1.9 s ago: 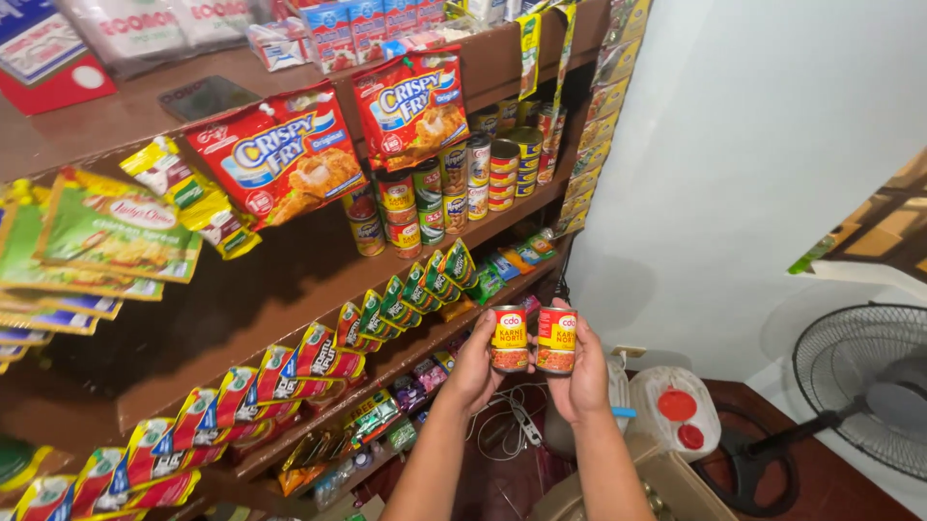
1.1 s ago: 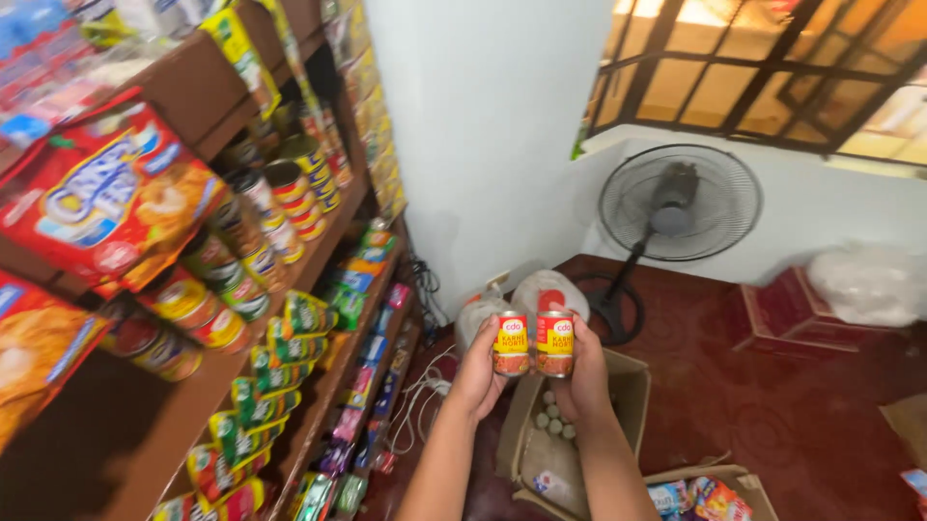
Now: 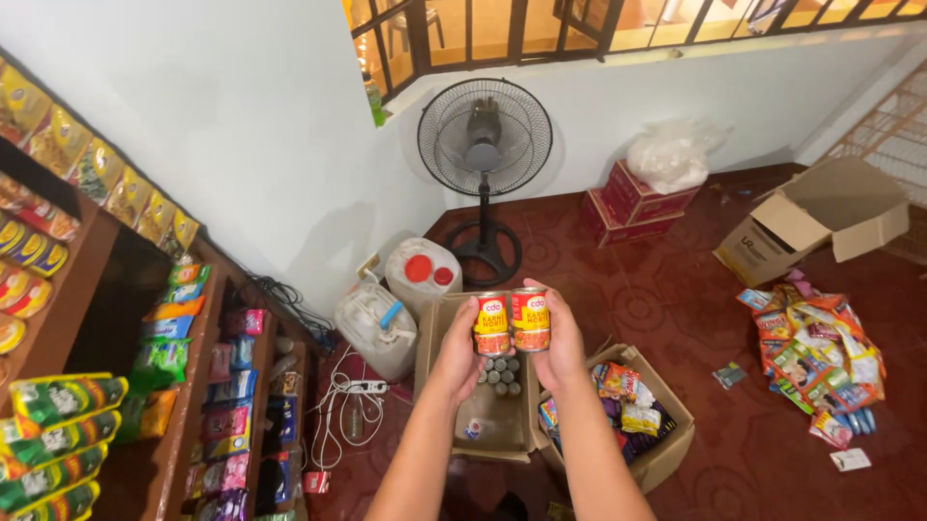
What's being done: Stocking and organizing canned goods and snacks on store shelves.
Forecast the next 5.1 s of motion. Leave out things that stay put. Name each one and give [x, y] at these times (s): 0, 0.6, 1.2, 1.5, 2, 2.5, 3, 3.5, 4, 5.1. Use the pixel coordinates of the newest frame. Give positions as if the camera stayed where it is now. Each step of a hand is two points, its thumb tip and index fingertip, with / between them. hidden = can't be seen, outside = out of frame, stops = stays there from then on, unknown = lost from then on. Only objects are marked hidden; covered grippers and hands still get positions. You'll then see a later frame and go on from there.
red and yellow CDO Karne Norte can: [491, 324] [448, 315] [461, 315] [475, 305] [469, 339] [465, 382] stops
red and yellow CDO Karne Norte can: [530, 320] [487, 321] [493, 330] [500, 315] [486, 346] [483, 397] [481, 386] stops
left hand: [471, 302]/[494, 302] [449, 294]/[470, 296] [466, 306]/[480, 313] [470, 304]/[483, 309] [467, 345]/[475, 348] [474, 392]/[459, 388] [470, 396]/[458, 383] [468, 390]/[458, 390] [470, 385]/[464, 391] [471, 396]/[470, 394]
right hand: [552, 294]/[528, 282] [510, 306]/[502, 290] [516, 322]/[507, 309] [517, 310]/[508, 301] [494, 350]/[490, 349] [481, 402]/[485, 401] [477, 397]/[488, 389] [482, 393]/[477, 398] [481, 387]/[476, 392] [479, 398]/[478, 397]

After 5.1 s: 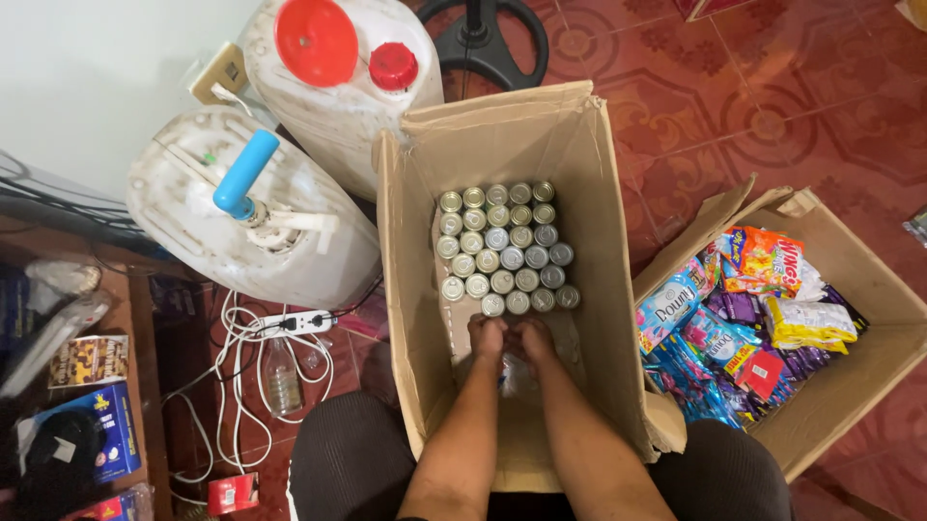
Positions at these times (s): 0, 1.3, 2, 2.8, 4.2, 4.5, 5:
left hand: [500, 323]/[496, 319] [498, 334]/[494, 323] [492, 346]/[526, 361] unknown
right hand: [515, 327]/[513, 325] [509, 329]/[507, 321] [521, 352]/[484, 361] unknown

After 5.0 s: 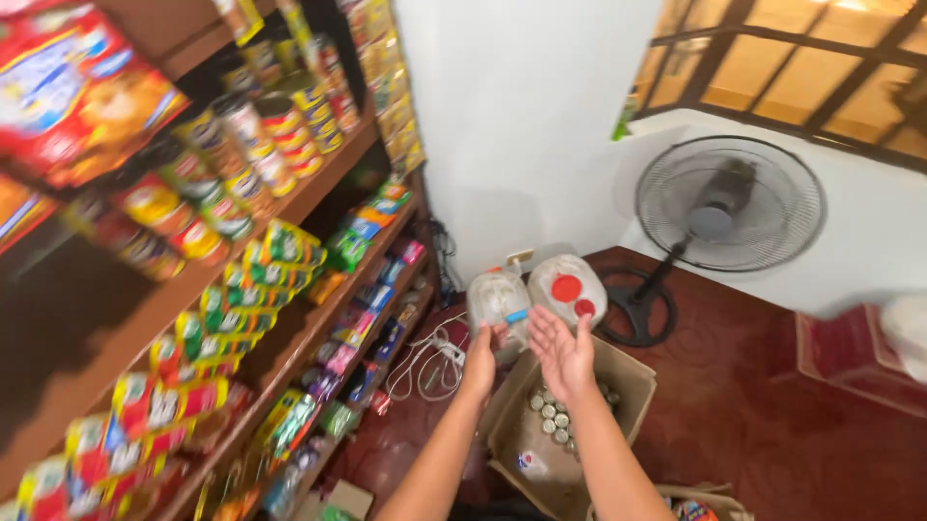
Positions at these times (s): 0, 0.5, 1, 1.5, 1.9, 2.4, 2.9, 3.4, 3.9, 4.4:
Argentina can with red meat picture: [98, 221] [98, 221] [98, 221] [98, 221] [92, 213] [223, 256] [269, 305] [274, 339] [331, 354] [482, 365]
yellow Argentina can: [149, 255] [149, 255] [149, 255] [134, 252] [121, 250] [272, 313] [363, 288] [329, 322] [377, 353] [533, 369]
left hand: [483, 325]/[508, 327] [354, 339]/[358, 327] [175, 241]/[143, 232] [178, 199]/[132, 175] [152, 225]/[141, 213] [284, 279]/[244, 246] [273, 289]/[253, 261] [263, 312]/[299, 302] [322, 319]/[354, 316] [467, 328]/[496, 335]
right hand: [590, 314]/[536, 306] [425, 331]/[408, 316] [233, 270]/[221, 253] [157, 249]/[148, 236] [183, 268]/[183, 250] [296, 268]/[278, 253] [387, 245]/[361, 252] [365, 286]/[345, 274] [409, 323]/[391, 306] [555, 339]/[533, 321]

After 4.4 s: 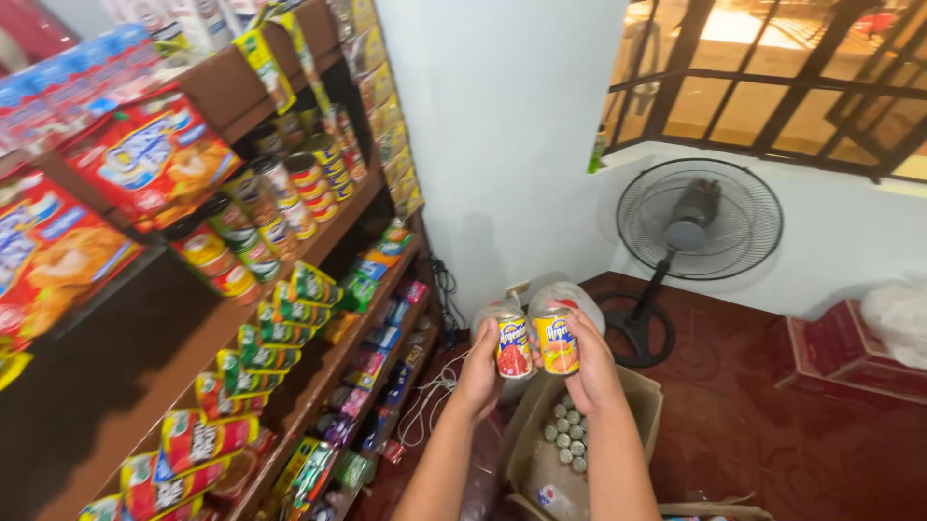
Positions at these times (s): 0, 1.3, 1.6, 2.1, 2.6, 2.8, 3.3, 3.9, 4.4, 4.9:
Argentina can with red meat picture: [511, 346] [590, 353] [598, 362] [580, 419] [563, 427] stops
yellow Argentina can: [558, 340] [650, 418] [640, 415] [590, 459] [592, 492] [587, 478] [559, 453] [544, 442] stops
left hand: [491, 319]/[517, 323] [587, 356]/[595, 362] [589, 381]/[593, 376] [571, 454]/[565, 434] [555, 451]/[548, 433] [553, 450]/[545, 434] [543, 458]/[544, 460] [538, 455]/[537, 447] [538, 448]/[531, 447] [543, 462]/[528, 463]
right hand: [571, 315]/[548, 305] [672, 422]/[665, 408] [653, 417]/[654, 409] [586, 463]/[601, 465] [579, 489]/[598, 498] [576, 480]/[596, 487] [552, 457]/[565, 451] [541, 459]/[546, 446] [544, 456]/[543, 450] [549, 458]/[546, 453]

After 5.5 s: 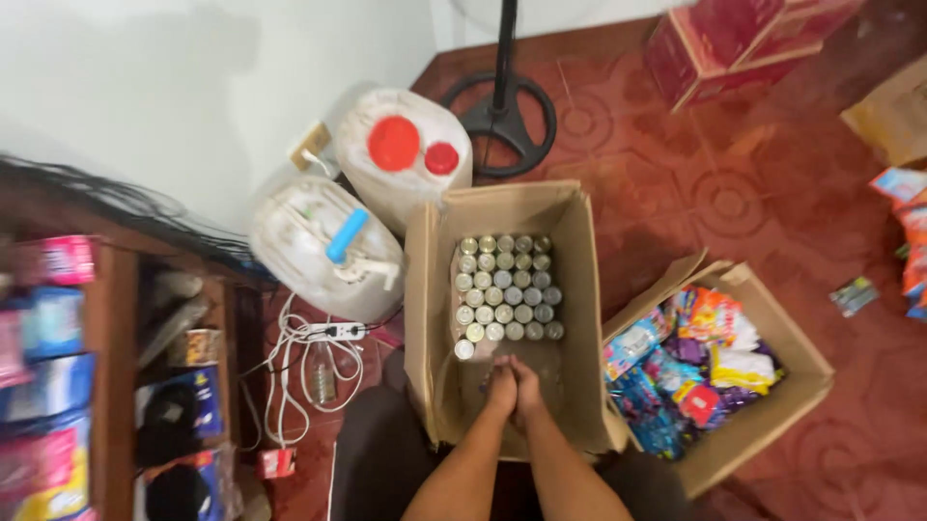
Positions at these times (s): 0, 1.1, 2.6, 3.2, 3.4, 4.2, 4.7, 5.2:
left hand: [506, 356]/[509, 355] outside unknown
right hand: [514, 356]/[494, 359] outside unknown

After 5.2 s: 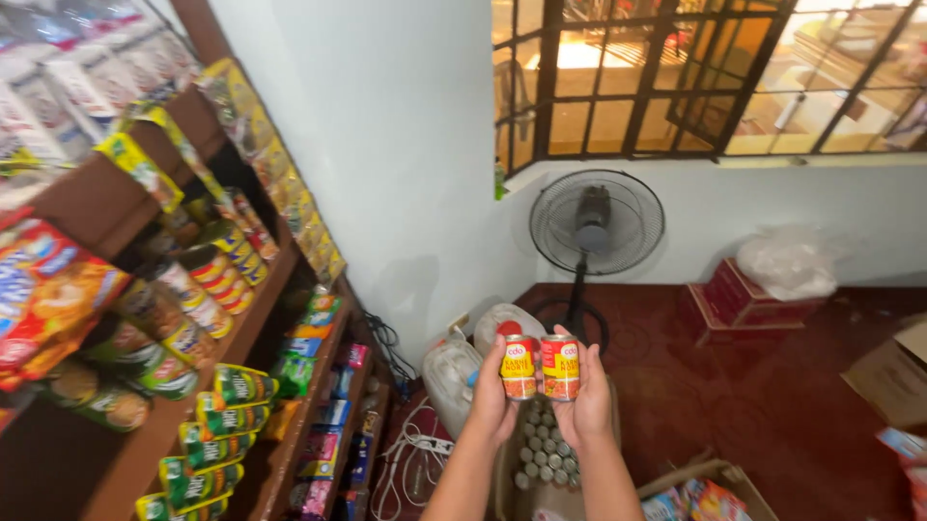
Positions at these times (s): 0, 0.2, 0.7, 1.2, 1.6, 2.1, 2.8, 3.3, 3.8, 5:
red and yellow CDO Karne Norte can: [517, 368] [572, 373] [638, 383] [609, 397] [557, 429] [548, 479] [539, 464] stops
red and yellow CDO Karne Norte can: [559, 368] [614, 378] [679, 391] [645, 409] [605, 443] [573, 486] [554, 465] stops
left hand: [499, 337]/[525, 341] [558, 341]/[585, 351] [626, 353]/[645, 361] [599, 370]/[617, 382] [545, 404]/[565, 413] [555, 482]/[544, 472] [542, 474]/[532, 470] [536, 467]/[517, 459] [532, 466]/[516, 463] [535, 472]/[529, 471]
right hand: [596, 346]/[559, 328] [658, 360]/[616, 340] [725, 374]/[683, 352] [663, 391]/[642, 380] [617, 425]/[604, 419] [575, 471]/[576, 481] [546, 471]/[564, 460] [546, 465]/[556, 466] [546, 463]/[555, 466] [547, 474]/[563, 468]

